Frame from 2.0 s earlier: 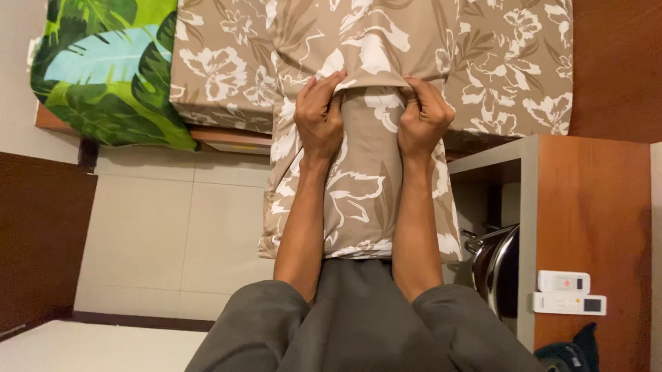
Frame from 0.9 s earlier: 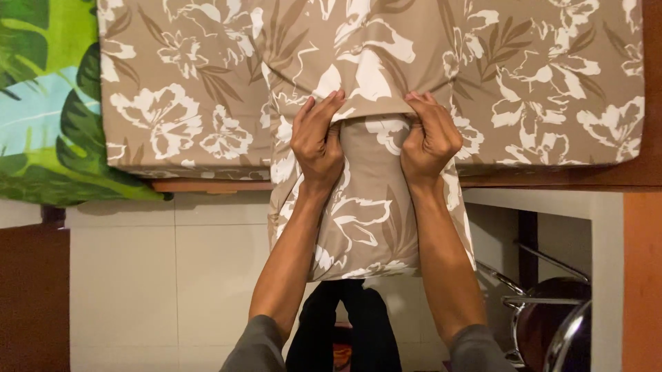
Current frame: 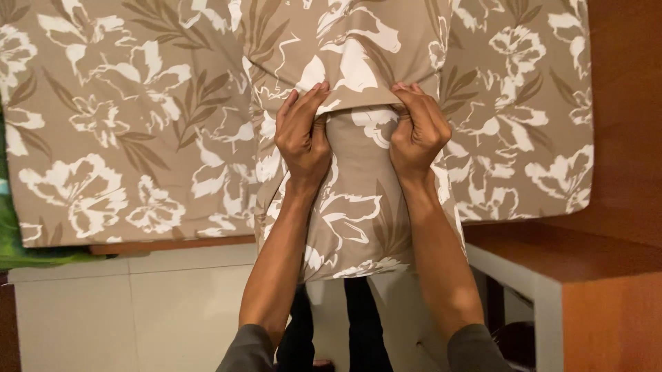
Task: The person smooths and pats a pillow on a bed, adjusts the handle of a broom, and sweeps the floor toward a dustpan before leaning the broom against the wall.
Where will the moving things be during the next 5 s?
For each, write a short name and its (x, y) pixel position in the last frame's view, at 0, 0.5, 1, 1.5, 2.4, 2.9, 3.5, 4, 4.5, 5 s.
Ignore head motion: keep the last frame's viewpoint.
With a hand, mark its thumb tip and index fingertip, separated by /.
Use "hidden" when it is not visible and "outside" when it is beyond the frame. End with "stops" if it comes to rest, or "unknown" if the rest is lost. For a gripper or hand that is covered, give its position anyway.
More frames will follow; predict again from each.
beige floral pillow: (354, 105) (404, 47) (391, 15) outside outside outside outside outside outside (486, 7)
left hand: (319, 112)/(328, 89) (367, 63)/(378, 33) (359, 36)/(368, 7) outside outside outside (467, 31)/outside (461, 66)/(454, 32) (462, 88)/(453, 53) (461, 105)/(450, 69)
right hand: (412, 109)/(398, 89) (455, 57)/(445, 34) (438, 33)/(427, 9) outside outside outside (473, 27)/outside (467, 64)/(499, 21) (462, 95)/(489, 55) (465, 109)/(491, 72)

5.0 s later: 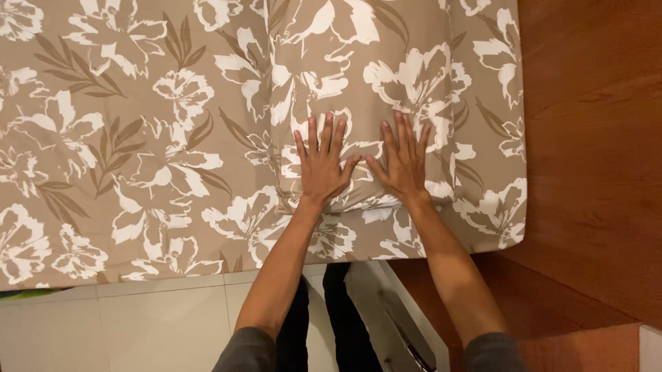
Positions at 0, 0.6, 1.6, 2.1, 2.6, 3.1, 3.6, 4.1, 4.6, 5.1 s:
beige floral pillow: (362, 60) (362, 59) (363, 36) (362, 47) (361, 55) (361, 56) (365, 63) stops
left hand: (358, 154)/(341, 120) (358, 160)/(360, 144) (360, 64)/(353, 38) (356, 68)/(346, 37) (356, 70)/(348, 40) (346, 95)/(332, 64) (309, 132)/(298, 112) (160, 206)/(145, 193) outside outside
right hand: (366, 157)/(386, 120) (382, 154)/(386, 156) (390, 70)/(408, 42) (369, 70)/(386, 37) (370, 72)/(385, 41) (362, 90)/(384, 52) (353, 101)/(370, 68) (205, 164)/(194, 137) outside outside

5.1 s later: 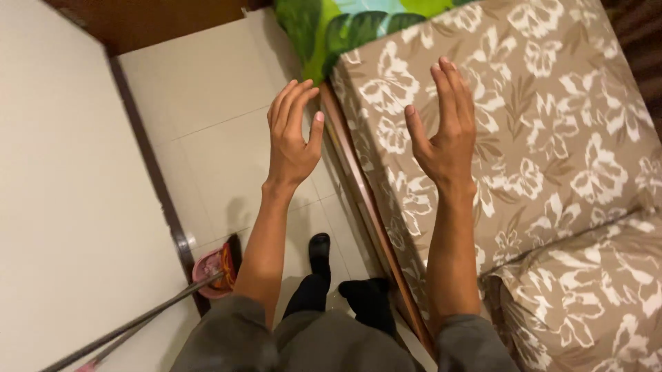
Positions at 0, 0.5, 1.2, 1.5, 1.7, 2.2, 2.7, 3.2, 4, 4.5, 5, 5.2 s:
broom with red head and metal handle: (129, 325) (129, 325) (129, 325) (129, 325) (129, 325) (129, 325) (129, 325) outside outside outside (10, 306) (68, 236)
left hand: (318, 115)/(317, 93) (182, 166)/(165, 139) (53, 297)/(10, 289) (64, 340)/(26, 340) outside outside outside outside outside outside (32, 290)/outside (96, 213)/(43, 178)
right hand: (411, 105)/(436, 66) (281, 139)/(287, 86) (115, 217)/(64, 179) (99, 259)/(45, 232) (60, 298)/(2, 275) outside outside outside outside outside (5, 280)/outside (46, 225)/(1, 205)

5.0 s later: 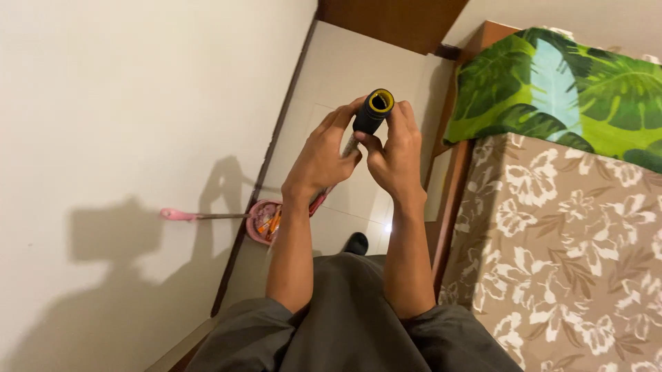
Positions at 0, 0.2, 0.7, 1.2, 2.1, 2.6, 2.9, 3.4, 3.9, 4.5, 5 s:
broom with red head and metal handle: (350, 148) (379, 138) (433, 104) (421, 48) (396, 47) (428, 71) (436, 72) (419, 44) (392, 37) (413, 75) (428, 105)
left hand: (358, 148)/(363, 94) (403, 129)/(404, 88) (461, 78)/(468, 62) (438, 3)/outside outside (475, 26)/(484, 17) (472, 34)/(484, 22) (449, 0)/outside outside (436, 28)/(449, 24) (451, 58)/(473, 55)
right hand: (361, 132)/(371, 105) (402, 117)/(416, 93) (482, 41)/(496, 33) outside outside outside outside outside outside outside outside

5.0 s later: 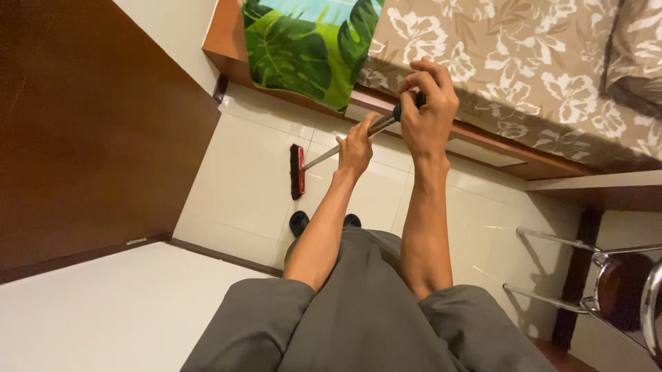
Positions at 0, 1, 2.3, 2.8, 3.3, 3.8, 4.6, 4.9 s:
broom with red head and metal handle: (354, 142) (370, 145) (403, 154) (388, 150) (414, 149) (343, 135) (210, 134) (217, 134)
left hand: (367, 137)/(375, 115) (372, 143)/(381, 128) (403, 150)/(409, 136) (387, 147)/(396, 133) (417, 145)/(428, 127) (357, 135)/(364, 121) (243, 140)/(244, 121) (245, 140)/(246, 127)
right hand: (409, 90)/(405, 87) (443, 104)/(436, 101) (489, 116)/(483, 110) (469, 112)/(462, 109) (505, 107)/(497, 103) (420, 91)/(411, 83) (244, 97)/(229, 80) (245, 100)/(232, 88)

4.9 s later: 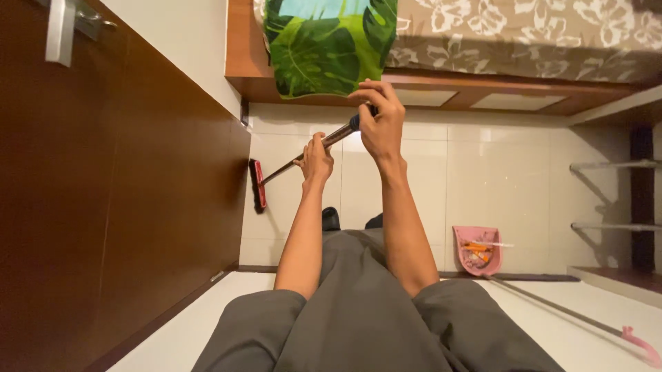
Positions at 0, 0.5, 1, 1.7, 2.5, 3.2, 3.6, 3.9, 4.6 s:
broom with red head and metal handle: (316, 149) (354, 152) (419, 149) (431, 157) (461, 160) (355, 159) (309, 161) (301, 164) (366, 155)
left hand: (326, 149)/(323, 136) (366, 151)/(361, 137) (418, 152)/(423, 135) (421, 157)/(430, 143) (453, 161)/(460, 145) (366, 153)/(368, 138) (327, 160)/(329, 145) (321, 165)/(323, 151) (374, 155)/(377, 139)
right hand: (366, 104)/(353, 96) (426, 115)/(412, 102) (513, 116)/(501, 103) (528, 131)/(517, 124) (571, 134)/(561, 126) (436, 115)/(420, 113) (369, 121)/(353, 116) (358, 125)/(342, 120) (443, 108)/(430, 105)

